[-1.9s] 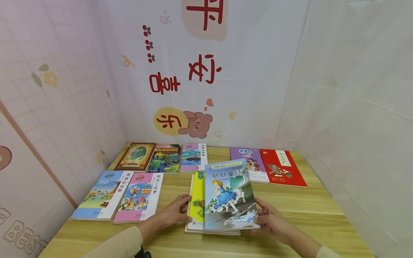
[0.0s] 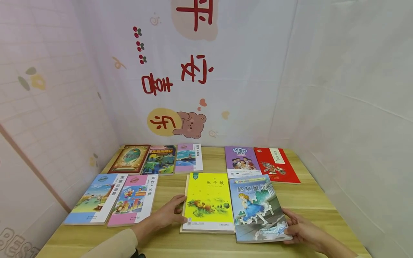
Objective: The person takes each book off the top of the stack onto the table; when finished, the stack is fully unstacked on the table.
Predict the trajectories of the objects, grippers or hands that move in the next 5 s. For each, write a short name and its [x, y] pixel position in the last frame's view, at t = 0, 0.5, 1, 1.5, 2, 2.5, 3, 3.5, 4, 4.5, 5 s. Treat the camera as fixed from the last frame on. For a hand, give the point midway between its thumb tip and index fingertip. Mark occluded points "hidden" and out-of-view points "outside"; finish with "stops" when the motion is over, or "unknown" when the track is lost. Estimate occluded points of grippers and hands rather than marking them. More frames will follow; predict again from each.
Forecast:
right hand: [284, 221] [272, 198] [240, 199] [234, 202] [235, 204] [238, 213] [234, 211] [229, 211] [229, 213] [235, 213] [237, 211]

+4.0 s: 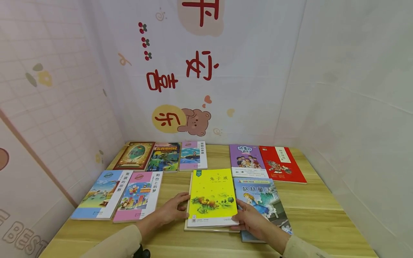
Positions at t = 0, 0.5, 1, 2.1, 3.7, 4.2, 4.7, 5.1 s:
yellow book: [213, 196] [217, 198] [218, 196] [252, 180] [321, 210] [317, 212] [312, 214] [312, 214]
right hand: [234, 211] [240, 212] [241, 209] [277, 199] [359, 230] unknown

